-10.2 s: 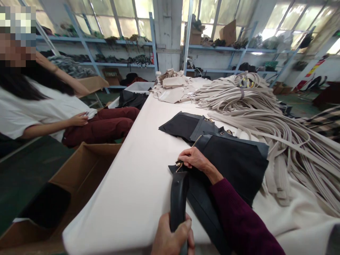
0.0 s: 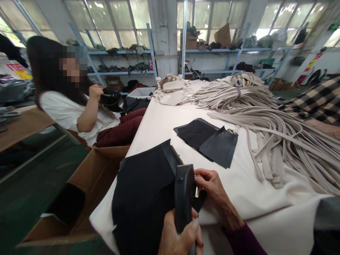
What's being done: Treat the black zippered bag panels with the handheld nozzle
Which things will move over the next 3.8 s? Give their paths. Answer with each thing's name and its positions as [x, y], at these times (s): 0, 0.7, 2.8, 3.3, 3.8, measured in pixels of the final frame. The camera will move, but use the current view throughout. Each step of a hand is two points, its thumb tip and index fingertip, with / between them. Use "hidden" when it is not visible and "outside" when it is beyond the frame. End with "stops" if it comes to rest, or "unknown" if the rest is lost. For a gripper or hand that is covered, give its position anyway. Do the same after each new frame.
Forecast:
black handheld nozzle tool: [184, 200] [155, 211] hidden hidden [146, 214]
black zippered bag panel: [149, 191] [136, 199] [143, 167] [166, 163] [184, 159]
left hand: [197, 213]/[193, 214] [170, 223]/[171, 220] unknown
right hand: [193, 178]/[190, 179] [192, 182]/[186, 179] [164, 182]/[168, 191] unknown

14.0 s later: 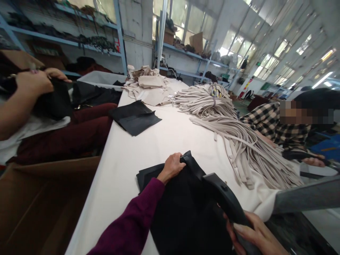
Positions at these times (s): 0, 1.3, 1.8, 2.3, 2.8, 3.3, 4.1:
black handheld nozzle tool: [229, 205] hidden hidden [227, 238] [209, 215] [209, 210] [260, 232]
black zippered bag panel: [183, 209] [194, 197] [192, 199] [209, 207] [219, 205] [220, 201] [215, 209]
left hand: [187, 161]/[185, 160] [170, 193]/[171, 204] [176, 161]/[177, 156] [182, 172]/[177, 176] [181, 175]/[178, 182] [181, 175]/[178, 181] [170, 174]/[168, 178]

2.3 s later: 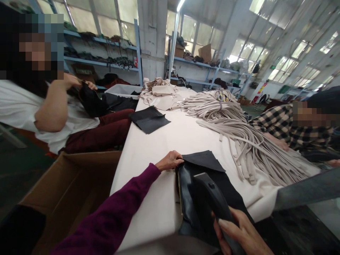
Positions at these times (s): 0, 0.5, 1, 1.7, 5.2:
black handheld nozzle tool: [218, 205] [204, 190] [205, 188] [249, 208] hidden
black zippered bag panel: [208, 191] [216, 189] [218, 186] [213, 193] [189, 156]
left hand: [186, 161]/[182, 165] [185, 164]/[182, 169] [185, 164]/[182, 169] [176, 162]/[174, 166] [185, 173]/[191, 171]
right hand: [218, 219]/[214, 217] [203, 186]/[199, 190] [202, 185]/[199, 189] [253, 206]/[245, 212] unknown

